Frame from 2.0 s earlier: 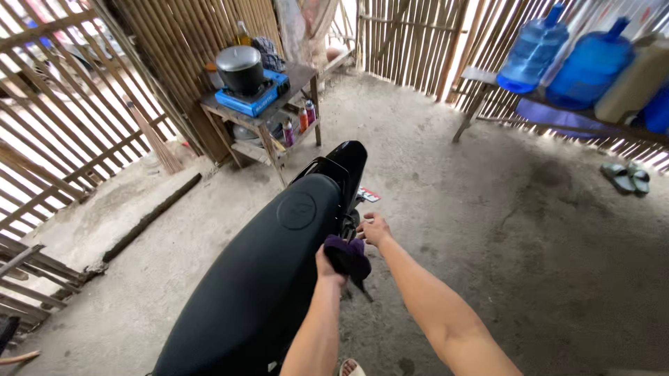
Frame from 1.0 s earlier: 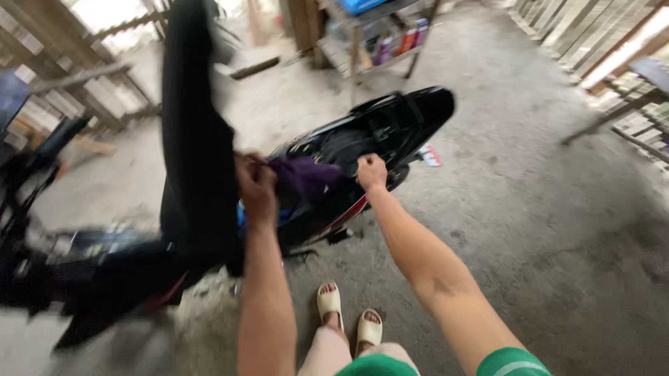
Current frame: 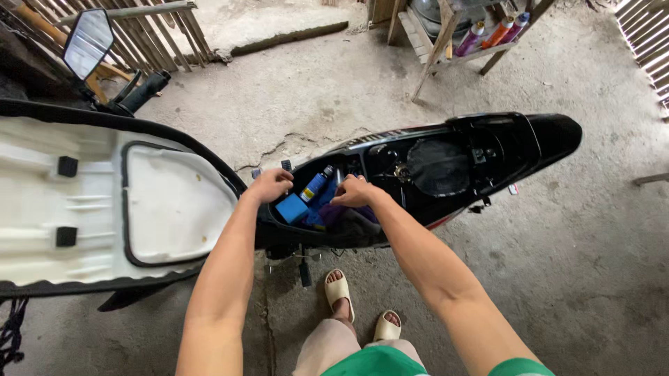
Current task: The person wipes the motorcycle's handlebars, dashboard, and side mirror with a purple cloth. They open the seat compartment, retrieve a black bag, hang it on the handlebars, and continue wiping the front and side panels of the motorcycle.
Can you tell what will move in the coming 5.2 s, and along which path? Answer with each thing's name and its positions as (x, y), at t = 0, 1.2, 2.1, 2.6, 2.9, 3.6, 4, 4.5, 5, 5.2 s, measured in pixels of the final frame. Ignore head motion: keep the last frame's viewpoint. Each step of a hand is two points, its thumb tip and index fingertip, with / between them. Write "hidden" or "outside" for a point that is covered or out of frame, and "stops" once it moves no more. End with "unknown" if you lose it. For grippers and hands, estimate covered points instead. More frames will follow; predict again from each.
black glove: hidden (321, 167) (291, 137) (295, 147) (293, 161) (283, 141) (278, 137) (281, 142) (286, 148) (286, 151)
black glove: hidden hidden hidden hidden (337, 149) (298, 142) (295, 141) (295, 154) (302, 159) (301, 160)
left hand: (290, 186)/(291, 180) (317, 156)/(314, 158) (290, 131)/(291, 128) (294, 138)/(290, 138) (299, 143)/(294, 150) (286, 131)/(288, 134) (279, 127)/(279, 135) (280, 130)/(280, 138) (288, 135)/(284, 145) (288, 136)/(284, 146)
right hand: (338, 205)/(340, 198) (335, 168)/(334, 163) (328, 153)/(326, 153) (326, 173)/(329, 170) (341, 141)/(342, 140) (329, 156)/(326, 157) (328, 168)/(329, 166) (337, 166)/(335, 161) (326, 194)/(326, 190) (329, 193)/(328, 192)

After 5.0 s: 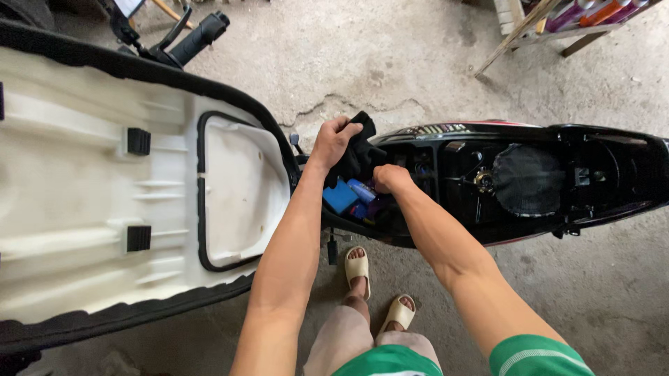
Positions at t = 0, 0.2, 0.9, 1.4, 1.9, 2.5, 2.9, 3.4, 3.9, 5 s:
black glove: (353, 141) (352, 145) (363, 163) (392, 166) (409, 180) (399, 175) (396, 169) (441, 187) (454, 239) outside
black glove: (370, 157) (369, 159) (378, 173) (421, 168) (457, 185) (474, 183) (488, 185) (505, 182) (514, 217) (182, 331)
left hand: (358, 127)/(351, 138) (358, 128)/(351, 139) (371, 146)/(371, 142) (392, 181)/(386, 157) (399, 182)/(401, 162) (406, 168)/(394, 160) (397, 176)/(388, 172) (445, 172)/(455, 173) (472, 218)/(476, 208) outside
right hand: (379, 189)/(379, 184) (380, 187)/(379, 184) (386, 184)/(388, 176) (430, 148)/(424, 149) (461, 168)/(454, 160) (499, 173)/(514, 167) (511, 190)/(536, 181) (532, 189)/(542, 178) (566, 225)/(568, 217) (145, 368)/(139, 355)

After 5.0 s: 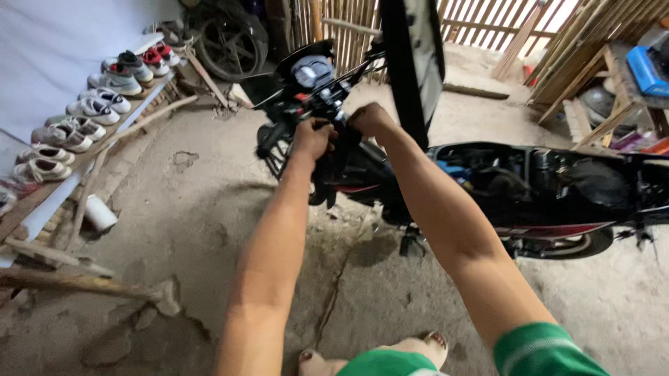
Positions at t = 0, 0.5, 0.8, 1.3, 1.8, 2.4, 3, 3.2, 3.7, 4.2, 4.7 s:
black glove: (324, 172) (246, 150) (245, 117) (250, 99) (245, 90) (230, 84) (227, 46) (239, 38) (290, 12) outside (375, 21)
black glove: (353, 146) (306, 122) (294, 107) (304, 112) (300, 105) (286, 98) (309, 98) stops
left hand: (333, 123)/(332, 120) (258, 121)/(262, 126) (260, 83)/(263, 83) (271, 75)/(276, 72) (262, 71)/(267, 65) (237, 76)/(248, 75) (219, 5)/(238, 9) outside outside outside (386, 10)/(390, 9)
right hand: (358, 123)/(355, 119) (297, 92)/(300, 92) (281, 77)/(282, 78) (258, 64)/(260, 65) (260, 68)/(264, 62) (246, 81)/(252, 80) (234, 50)/(249, 40) (253, 34)/(262, 35) (283, 8)/(293, 6) outside/(362, 1) (381, 20)/(385, 23)

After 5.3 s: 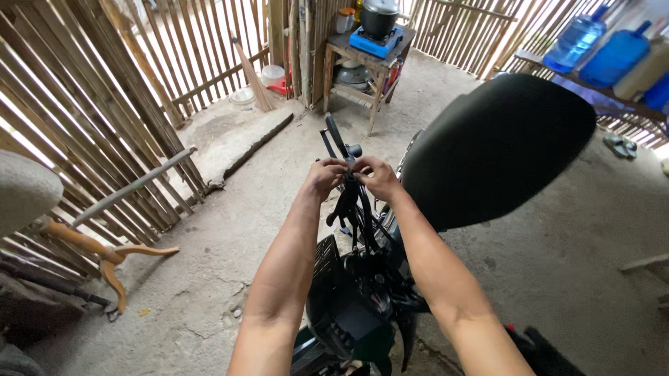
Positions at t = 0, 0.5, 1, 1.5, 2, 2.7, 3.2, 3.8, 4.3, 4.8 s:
purple and grey cloth: (458, 168) (458, 168) (458, 168) (458, 168) (458, 168) (458, 168) (458, 168) (458, 168) (458, 168) (443, 161)
black glove: (346, 198) (347, 194) (341, 179) (334, 143) (334, 138) (341, 117) stops
left hand: (343, 168)/(344, 164) (346, 174)/(352, 168) (333, 151)/(334, 150) (314, 130)/(315, 132) (311, 136)/(309, 135) (399, 192)/(401, 190) (522, 218)/(515, 218) (595, 199)/(578, 171) (502, 146)/(492, 149) (540, 159)/(522, 139)
right hand: (355, 177)/(352, 169) (363, 166)/(357, 160) (357, 153)/(352, 150) (345, 123)/(344, 123) (336, 112)/(333, 112) (406, 200)/(402, 200) (552, 235)/(531, 223) (635, 189)/(617, 184) (520, 144)/(512, 143) (488, 136)/(481, 139)

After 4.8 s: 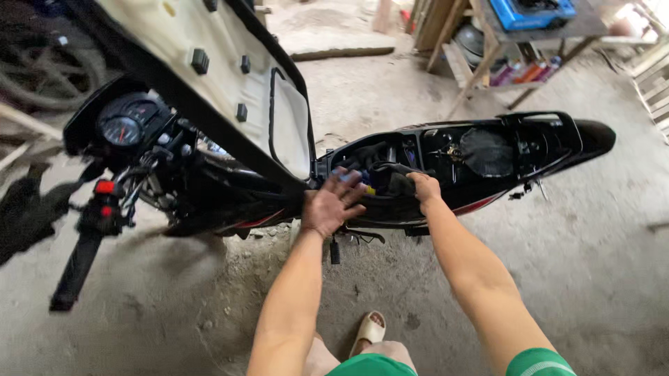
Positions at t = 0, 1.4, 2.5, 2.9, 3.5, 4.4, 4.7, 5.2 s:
purple and grey cloth: (397, 180) (522, 246) (255, 196) (202, 187) (44, 296) (60, 304) (56, 292) (133, 201)
black motorcycle seat: (214, 84) (451, 146) (341, 160) stops
left hand: (305, 189)/(341, 170) (491, 133)/(499, 131) (236, 160)/(235, 159) (178, 185)/(151, 185) (28, 328)/outside (35, 320)/(22, 330) (20, 319)/(14, 323) (26, 267)/(6, 266)
right hand: (409, 175)/(408, 175) (537, 212)/(531, 204) (247, 182)/(236, 159) (199, 176)/(191, 166) (16, 278)/(4, 260) (48, 293)/(27, 281) (95, 239)/(92, 224) (119, 178)/(102, 181)

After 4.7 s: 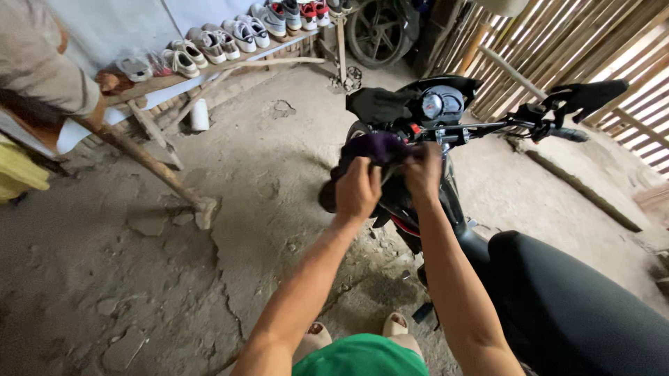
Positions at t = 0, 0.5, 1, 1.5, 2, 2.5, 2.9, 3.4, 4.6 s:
purple and grey cloth: (371, 162) (436, 154) (391, 151) (414, 142) (397, 153) (406, 151) (407, 151) (404, 150) (411, 136)
left hand: (379, 164)/(373, 163) (391, 140)/(387, 130) (395, 144)/(380, 122) (402, 145)/(391, 135) (394, 150)/(386, 141) (397, 159)/(391, 148) (401, 160)/(395, 149) (398, 155)/(393, 152) (398, 150)/(390, 146)
right hand: (408, 156)/(414, 146) (455, 138)/(442, 130) (391, 147)/(390, 145) (416, 138)/(424, 137) (400, 122)/(405, 124) (389, 115)/(378, 119) (388, 100)/(374, 115) (400, 91)/(389, 113) (417, 141)/(418, 125)

